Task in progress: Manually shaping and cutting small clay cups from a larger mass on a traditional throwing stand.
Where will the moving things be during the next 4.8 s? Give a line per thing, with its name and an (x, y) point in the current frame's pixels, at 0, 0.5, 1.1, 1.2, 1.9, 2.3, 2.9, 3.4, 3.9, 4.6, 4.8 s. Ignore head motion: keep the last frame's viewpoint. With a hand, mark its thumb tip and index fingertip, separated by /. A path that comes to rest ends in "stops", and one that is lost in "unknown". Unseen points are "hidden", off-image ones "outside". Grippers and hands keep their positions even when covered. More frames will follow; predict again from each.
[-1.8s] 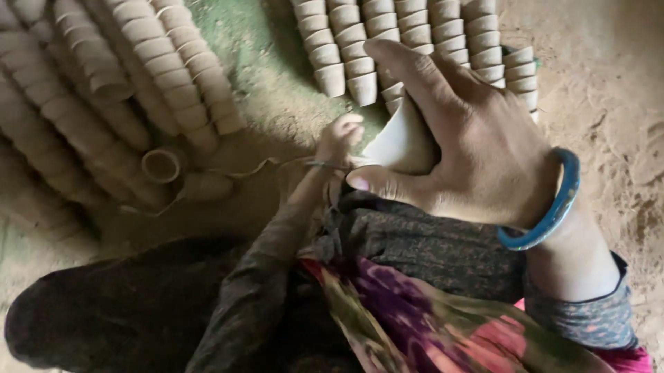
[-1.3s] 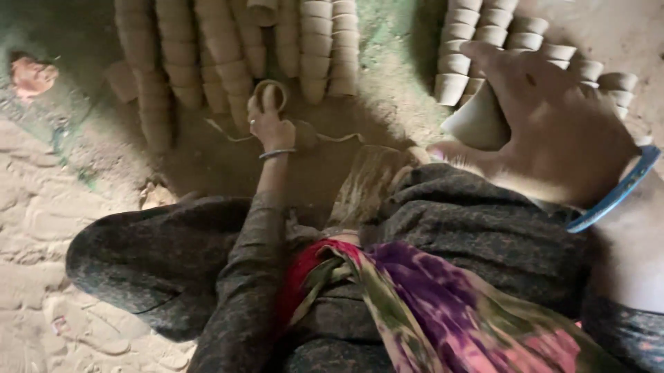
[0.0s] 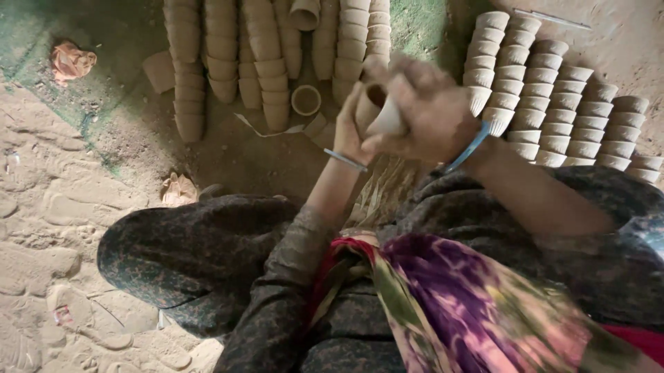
white sanding pad: (387, 119) (369, 139) (380, 139) (369, 114) (407, 126) (411, 115) (406, 105) (397, 120) (388, 122) (393, 121) (413, 105)
small clay cup: (371, 104) (361, 124) (357, 99) (352, 96) (401, 111) (391, 116) (387, 107) (388, 113) (381, 114) (387, 115) (397, 111)
left hand: (352, 91)/(377, 84) (347, 131)/(349, 99) (341, 79)/(348, 79) (334, 82)/(339, 81) (409, 117)/(413, 110) (376, 97)/(377, 105) (373, 94)/(373, 107) (380, 102)/(386, 107) (378, 101)/(381, 104) (391, 119)/(396, 105) (395, 105)/(400, 107)
right hand: (369, 152)/(375, 61) (342, 157)/(351, 98) (381, 87)/(346, 93) (345, 108)/(341, 94) (396, 149)/(403, 87) (386, 111)/(384, 98) (385, 110)/(389, 86) (375, 135)/(399, 77) (370, 140)/(392, 76) (374, 134)/(402, 77) (394, 104)/(392, 103)

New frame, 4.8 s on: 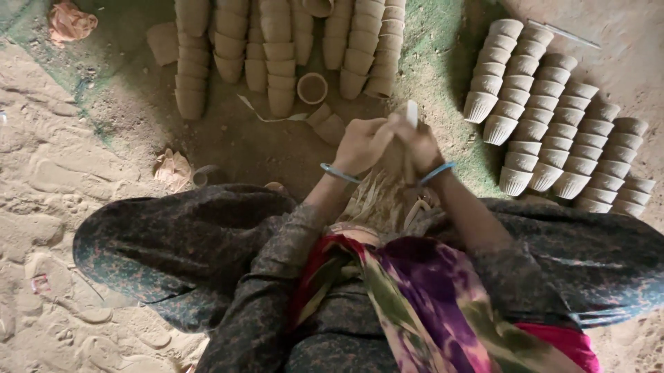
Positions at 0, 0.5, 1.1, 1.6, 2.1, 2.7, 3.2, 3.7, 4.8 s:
white sanding pad: (411, 122) (450, 109) (431, 117) (416, 116) (407, 112) (394, 108) (367, 133) (359, 132) (354, 132)
small clay cup: (392, 135) (388, 133) (366, 134) (367, 135) (367, 135) (367, 135) hidden hidden hidden
small clay cup: (330, 128) (330, 128) (330, 128) (333, 131) (329, 138) (313, 128) (322, 131) (319, 137) (313, 126)
small clay cup: (320, 116) (320, 116) (320, 116) (323, 120) (315, 126) (301, 129) (346, 133) (337, 136) (328, 170)
left hand: (392, 123)/(397, 125) (395, 129)/(384, 117) (362, 137)/(366, 121) (344, 137)/(319, 121) (329, 129)/(301, 135) (319, 139)/(303, 123) (316, 135)/(330, 119) (313, 125)/(319, 126) (294, 110)/(306, 112)
right hand: (391, 120)/(389, 116) (438, 92)/(439, 95) (410, 115)/(422, 99) (392, 119)/(408, 102) (382, 117)/(397, 103) (372, 115)/(385, 97) (348, 132)/(351, 121) (336, 137)/(345, 125) (335, 145)/(362, 106)

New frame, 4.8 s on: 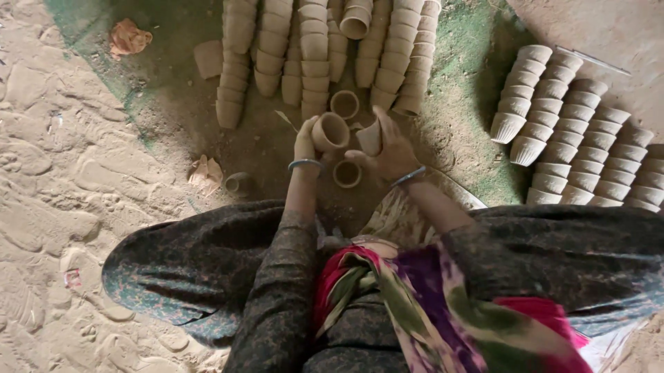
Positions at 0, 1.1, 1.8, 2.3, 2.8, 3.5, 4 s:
white sanding pad: (369, 138) (370, 162) (166, 158) (165, 176) (161, 168) (161, 170) (143, 150)
small clay cup: (331, 133) (368, 121) (374, 129) (366, 153) (354, 161) stops
left hand: (312, 115)/(323, 117) (353, 102)/(355, 101) (349, 107)/(360, 115) (205, 142)/(190, 147) (208, 156)/(197, 163) (175, 167)/(183, 167) (193, 148)/(171, 149)
right hand: (351, 151)/(379, 113) (403, 104)/(344, 110) (361, 135)/(371, 114) (364, 157)/(372, 126) (354, 171)/(360, 134) (350, 178)/(359, 139) (348, 177)/(357, 140)

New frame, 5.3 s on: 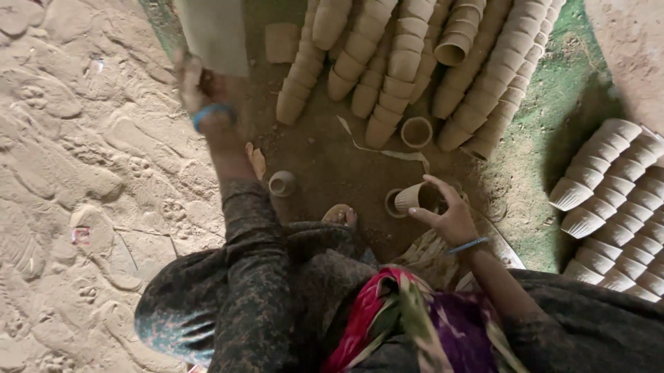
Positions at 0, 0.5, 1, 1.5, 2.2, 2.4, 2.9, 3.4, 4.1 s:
white sanding pad: (215, 36) (322, 74) (525, 147) (602, 232) (566, 209) (587, 213) (568, 221) (617, 218) (555, 188)
small clay cup: (417, 199) (424, 192) (457, 172) (432, 155) (432, 161) (440, 161) (439, 158) (451, 168) (452, 187)
left hand: (199, 60)/(183, 44) (300, 94)/(300, 92) (435, 136)/(437, 138) (427, 125)/(443, 132) (446, 135)/(464, 145) (452, 153)/(453, 158) (450, 153)/(452, 151) (448, 155)/(448, 146) (453, 152)/(451, 163)
right hand: (413, 213)/(426, 177) (417, 204)/(437, 169) (440, 182)/(468, 145) (531, 161)/(543, 131) (431, 217)/(464, 162) (434, 189)/(473, 147) (431, 182)/(470, 136) (488, 163)/(473, 139) (494, 156)/(452, 159)

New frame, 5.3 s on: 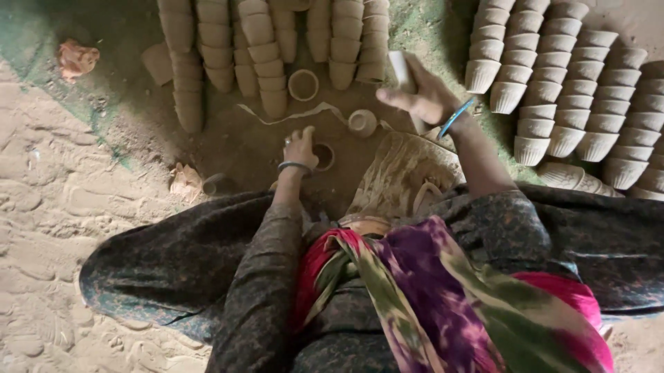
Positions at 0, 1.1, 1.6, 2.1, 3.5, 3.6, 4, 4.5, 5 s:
white sanding pad: (406, 85) (353, 112) (376, 96) (344, 133) (374, 125) (372, 116) (371, 127) (386, 122) (434, 81)
small clay cup: (321, 157) (331, 122) (353, 136) (306, 100) (353, 132) (351, 123) (352, 131) (332, 109) (370, 106)
left hand: (310, 153)/(310, 124) (326, 114)/(345, 105) (352, 119)/(356, 122) (295, 87)/(300, 93) (339, 104)/(341, 108) (335, 97)/(337, 105) (340, 103)/(340, 116) (300, 81)/(324, 84) (381, 115)/(381, 94)
right hand: (378, 94)/(401, 47) (341, 135)/(364, 64) (358, 84)/(349, 73) (329, 116)/(323, 108) (364, 100)/(342, 115) (353, 113)/(349, 109) (353, 108)/(346, 113) (382, 78)/(366, 103) (423, 54)/(426, 50)

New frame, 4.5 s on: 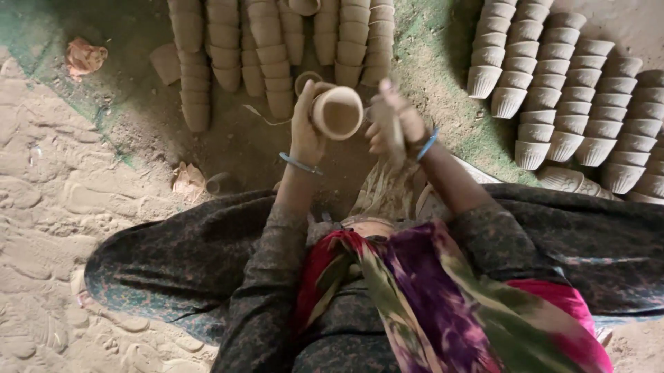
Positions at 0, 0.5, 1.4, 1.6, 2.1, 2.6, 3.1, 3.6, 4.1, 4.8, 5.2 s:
white sanding pad: (389, 126) (437, 85) (422, 90) (421, 93) (423, 96) (393, 99) (374, 103) (370, 96) (387, 95) (363, 112) (373, 116)
small clay cup: (337, 112) (374, 110) (376, 119) (375, 116) (371, 124) (371, 124) hidden hidden hidden hidden hidden
small clay cup: (307, 83) (307, 83) (307, 83) (307, 83) (308, 94) (310, 102) (352, 121) (354, 122) (372, 135) (325, 102) (360, 117)
left hand: (305, 85)/(328, 88) (384, 120)/(384, 98) (376, 127)/(377, 117) (378, 122)/(379, 105) (311, 111)/(306, 98) (280, 92)/(305, 89) (356, 111)/(359, 119) (365, 111)/(364, 112) (359, 115)/(363, 121) (297, 83)/(316, 84) (350, 98)/(351, 113)
right hand: (385, 83)/(369, 107) (426, 58)/(429, 55) (401, 79)/(405, 63) (400, 82)/(404, 67) (402, 85)/(409, 67) (370, 101)/(390, 64) (344, 125)/(357, 78) (349, 109)/(390, 61) (379, 72)/(374, 55) (339, 139)/(369, 61) (350, 136)/(372, 83)

